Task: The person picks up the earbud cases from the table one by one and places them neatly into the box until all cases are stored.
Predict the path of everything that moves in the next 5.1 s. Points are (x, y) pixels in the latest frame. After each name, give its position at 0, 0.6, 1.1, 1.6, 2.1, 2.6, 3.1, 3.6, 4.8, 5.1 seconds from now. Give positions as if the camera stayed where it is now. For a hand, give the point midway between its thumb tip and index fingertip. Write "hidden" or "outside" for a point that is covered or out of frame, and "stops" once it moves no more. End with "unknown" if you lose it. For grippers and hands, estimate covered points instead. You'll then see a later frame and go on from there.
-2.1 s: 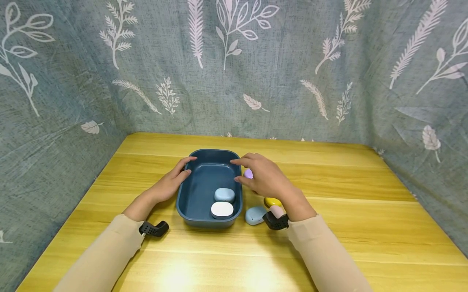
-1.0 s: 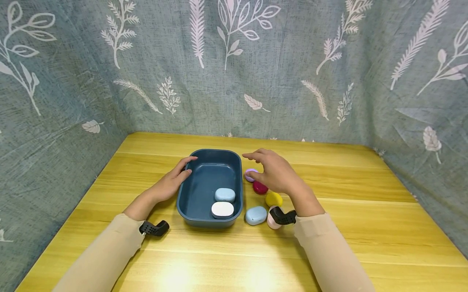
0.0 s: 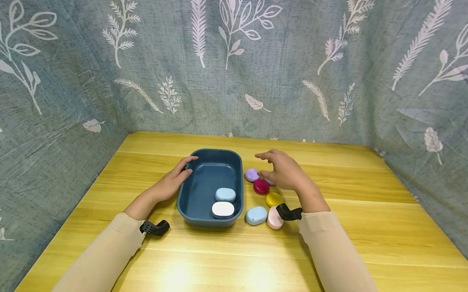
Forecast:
round lavender earbud case: (271, 180) (271, 180) (271, 180) (271, 180) (271, 180) (271, 178) (272, 178) (271, 175) (263, 167) (260, 165)
right hand: (261, 164) (266, 168) (268, 171) (271, 176) (272, 177) (273, 178) (273, 178) (273, 174) (265, 168) (261, 165)

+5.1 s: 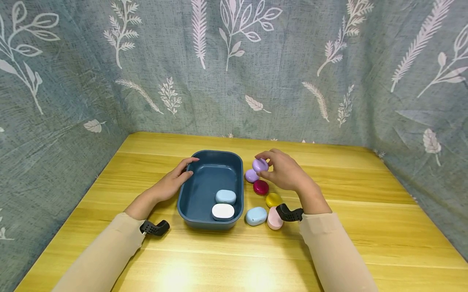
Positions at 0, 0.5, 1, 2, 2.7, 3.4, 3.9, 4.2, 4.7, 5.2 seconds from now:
round lavender earbud case: (260, 165) (256, 163) (251, 163) (241, 167) (235, 173) (233, 176) (231, 179) (230, 180) stops
right hand: (261, 166) (257, 163) (252, 163) (244, 169) (239, 174) (235, 177) (233, 178) (232, 180) stops

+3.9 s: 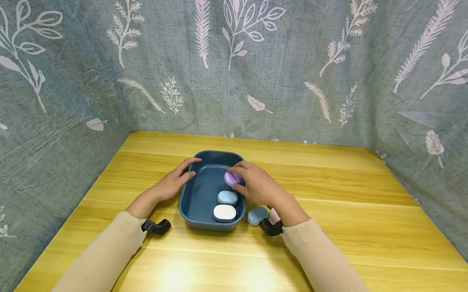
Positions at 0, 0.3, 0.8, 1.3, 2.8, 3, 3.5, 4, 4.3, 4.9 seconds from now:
round lavender earbud case: (233, 178) (231, 180) (231, 181) (231, 183) stops
right hand: (235, 178) (233, 180) (233, 181) (233, 182) (232, 185) stops

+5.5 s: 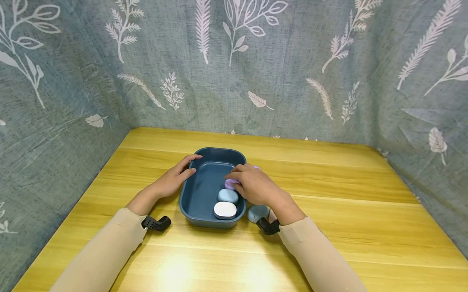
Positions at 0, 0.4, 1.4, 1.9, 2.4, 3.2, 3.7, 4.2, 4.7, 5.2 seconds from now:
right hand: (234, 182) (236, 179) (244, 170) (250, 168) (254, 169) (259, 174) (260, 180) (260, 183) stops

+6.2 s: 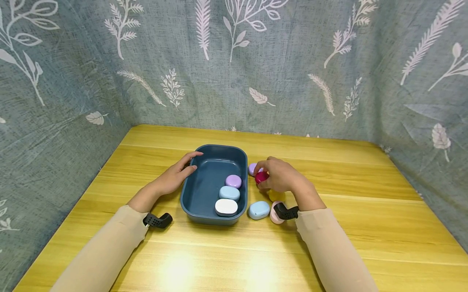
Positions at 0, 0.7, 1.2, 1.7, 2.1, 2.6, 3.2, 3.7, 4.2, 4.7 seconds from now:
round crimson earbud case: (262, 177) (259, 171) (257, 168) (254, 166) (253, 165) (249, 165) (244, 167) (238, 169) (232, 172) (224, 179)
right hand: (261, 180) (258, 173) (256, 171) (253, 169) (252, 168) (248, 169) (242, 171) (237, 173) (234, 175) (226, 182)

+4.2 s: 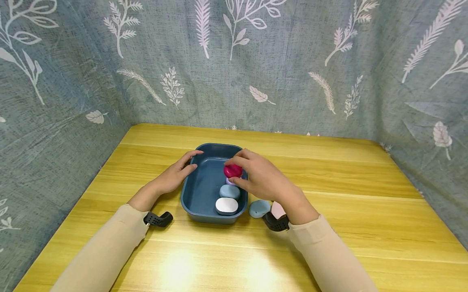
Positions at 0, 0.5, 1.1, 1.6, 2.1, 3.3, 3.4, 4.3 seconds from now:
round crimson earbud case: (233, 171) (225, 178) (219, 184) (216, 189) (213, 192) (208, 198) (208, 199) (206, 202)
right hand: (234, 174) (226, 181) (222, 187) (218, 191) (216, 194) (211, 199) stops

